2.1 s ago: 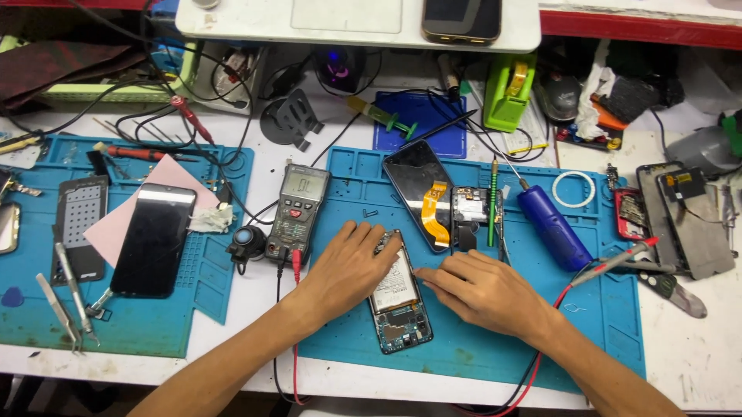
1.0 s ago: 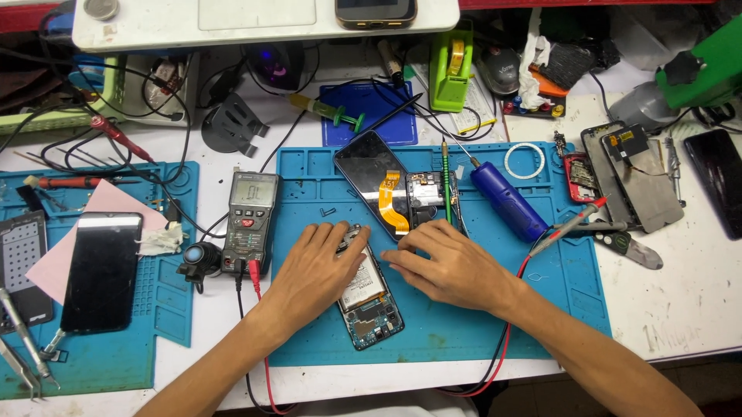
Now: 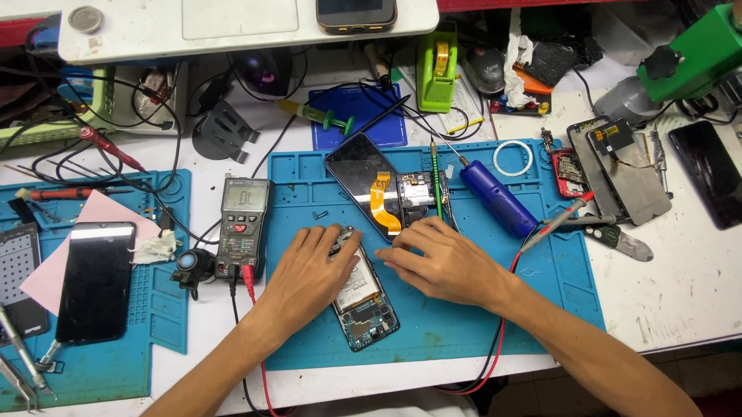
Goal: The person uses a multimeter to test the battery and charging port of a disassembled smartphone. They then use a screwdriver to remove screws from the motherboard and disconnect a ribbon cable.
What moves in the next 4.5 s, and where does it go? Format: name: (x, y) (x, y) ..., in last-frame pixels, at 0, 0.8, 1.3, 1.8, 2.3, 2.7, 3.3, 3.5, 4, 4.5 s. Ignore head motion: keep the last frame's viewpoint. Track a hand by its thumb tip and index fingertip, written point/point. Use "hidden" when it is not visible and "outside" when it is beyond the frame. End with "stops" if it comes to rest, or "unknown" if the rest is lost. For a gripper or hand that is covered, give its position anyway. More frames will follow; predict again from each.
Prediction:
orange ribbon flex cable: (378, 202) (378, 202) (378, 202) (378, 202) (369, 224) (374, 227) (369, 292) (377, 285) (364, 302) (373, 292)
left hand: (354, 257)/(361, 235) (357, 256)/(347, 225) (305, 234)/(326, 213) (324, 245)/(340, 224) (348, 249)/(345, 208) (340, 246)/(339, 231) (364, 279)/(361, 240) (365, 275)/(364, 277) (365, 275)/(362, 288) (375, 285)/(369, 290)
right hand: (391, 263)/(387, 260) (392, 262)/(387, 260) (400, 243)/(393, 241) (406, 243)/(404, 216) (402, 235)/(397, 236) (408, 250)/(405, 258) (371, 294)/(378, 299) (379, 288)/(387, 291) (378, 281)/(374, 273) (380, 278)/(379, 262)

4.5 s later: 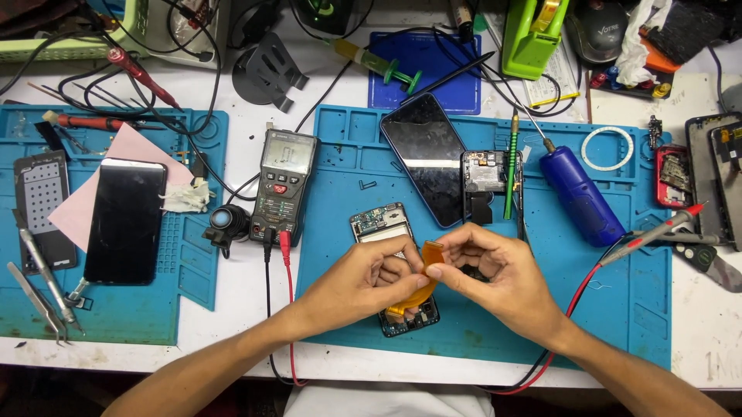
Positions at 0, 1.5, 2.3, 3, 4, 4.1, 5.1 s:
orange ribbon flex cable: (424, 286) (460, 279) (452, 291) (435, 276) (427, 259) stops
left hand: (429, 281)/(420, 284) (438, 314)/(435, 304) (429, 303)/(425, 316) (427, 289)/(439, 264) (426, 267)/(434, 254) (423, 265)/(433, 252) (419, 269)/(436, 247)
right hand: (434, 271)/(434, 252) (469, 241)/(470, 252) (479, 239)/(463, 275) (450, 254)/(446, 253) (453, 246)/(453, 239) (452, 246)/(451, 239) (445, 245)/(454, 246)

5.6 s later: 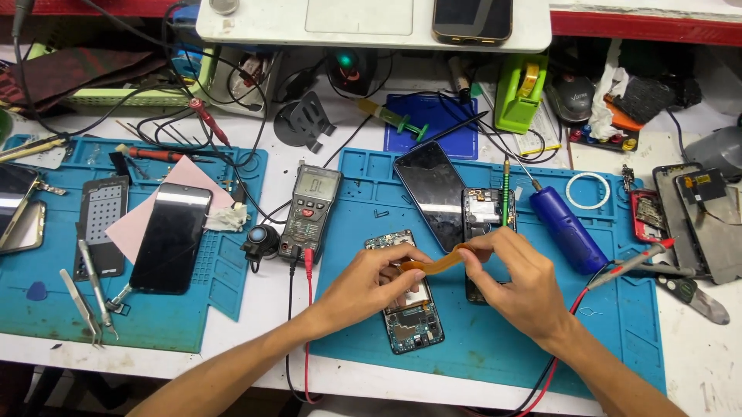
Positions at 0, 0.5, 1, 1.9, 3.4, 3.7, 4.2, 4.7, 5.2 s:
orange ribbon flex cable: (434, 266) (429, 261) (436, 252) (446, 247) (457, 288) (458, 285) (464, 259) (423, 266) (408, 272)
left hand: (423, 276)/(434, 266) (417, 265)/(431, 261) (415, 258)/(435, 251) (418, 257)/(429, 268) (436, 303)/(428, 307) (436, 296)/(431, 300) (395, 227)/(399, 231) (401, 234)/(403, 236) (416, 260)/(406, 257)
right hand: (463, 252)/(463, 250) (457, 261)/(454, 258) (470, 250)/(468, 247) (483, 242)/(473, 239) (475, 269)/(470, 243) (475, 265)/(470, 242) (497, 242)/(498, 238) (438, 288)/(435, 295) (436, 301)/(420, 297)

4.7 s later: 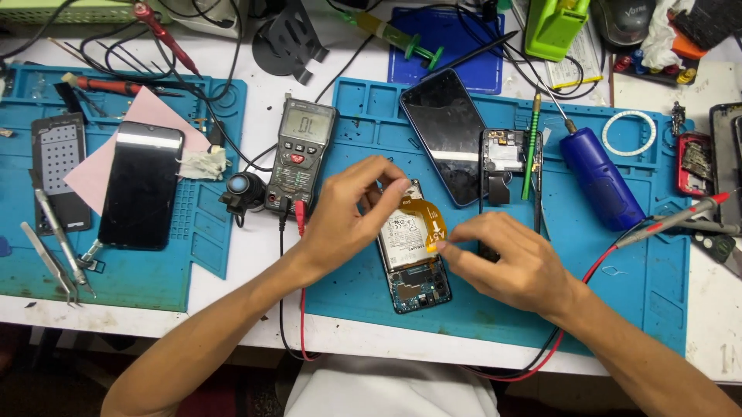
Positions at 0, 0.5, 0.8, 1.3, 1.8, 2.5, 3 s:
orange ribbon flex cable: (431, 221) (413, 228) (418, 229) (416, 234) stops
left hand: (408, 183)/(409, 187) (423, 214)/(411, 211) (423, 215)/(415, 214) (421, 221)/(418, 218) (424, 227)/(422, 207) (426, 225)/(425, 209) (424, 225)/(427, 212)
right hand: (448, 245)/(444, 254) (444, 260)/(427, 256) (443, 260)/(432, 261) (437, 271)/(430, 271) (441, 269)/(434, 265) (445, 263)/(438, 254) (427, 284)/(418, 251)

